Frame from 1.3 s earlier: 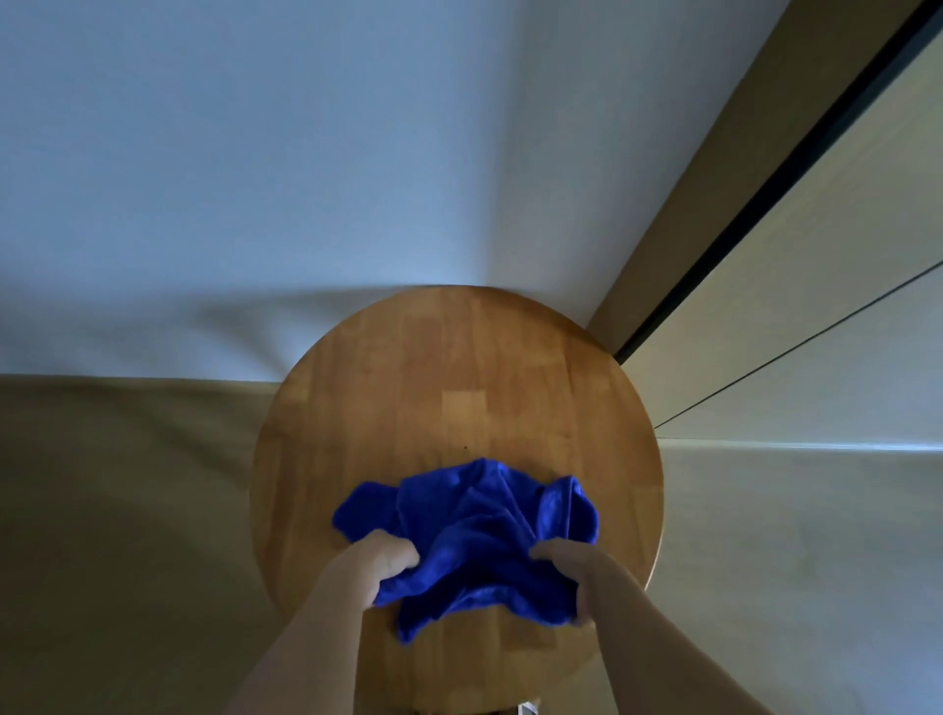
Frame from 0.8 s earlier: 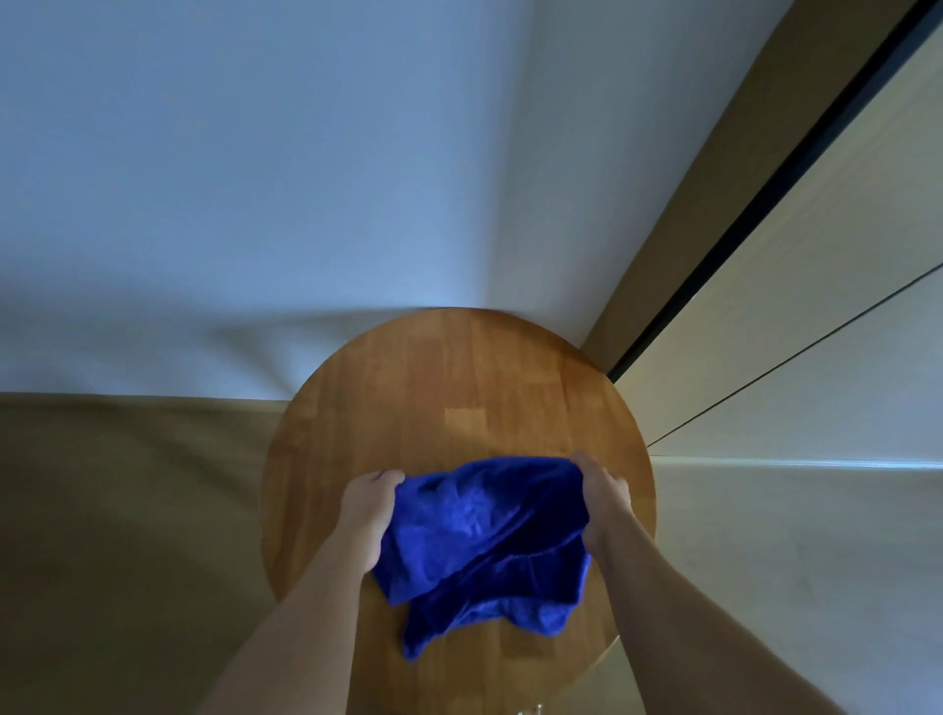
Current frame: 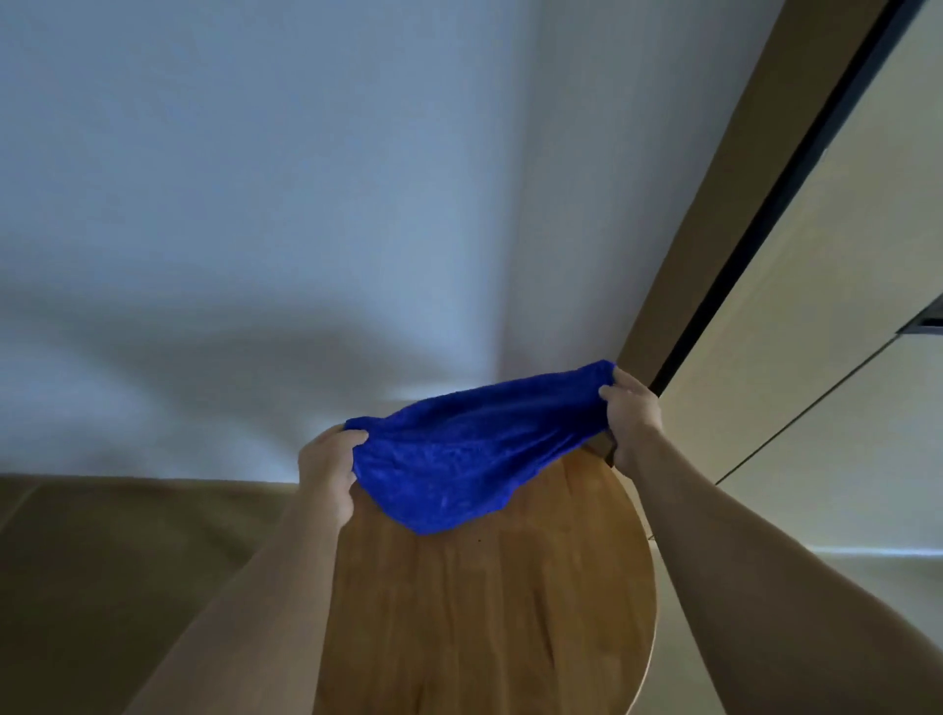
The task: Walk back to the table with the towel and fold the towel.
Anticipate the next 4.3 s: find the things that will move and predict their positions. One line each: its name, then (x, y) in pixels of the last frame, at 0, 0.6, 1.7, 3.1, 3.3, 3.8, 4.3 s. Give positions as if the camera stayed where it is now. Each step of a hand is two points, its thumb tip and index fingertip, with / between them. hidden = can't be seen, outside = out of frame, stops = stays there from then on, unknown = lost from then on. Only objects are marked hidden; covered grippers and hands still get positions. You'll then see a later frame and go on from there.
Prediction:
blue towel: (471, 445) (505, 492) (477, 490) (483, 583) (479, 583) (479, 561) (481, 561)
left hand: (364, 444)/(366, 433) (385, 476)/(397, 448) (452, 443)/(473, 444) (440, 620)/(442, 606) (437, 612)/(442, 604) (433, 512)/(425, 490) (481, 564)/(451, 509)
right hand: (606, 391)/(610, 367) (650, 427)/(627, 401) (532, 453)/(516, 396) (531, 638)/(527, 627) (526, 626)/(521, 615) (526, 522)/(523, 498) (498, 557)/(508, 505)

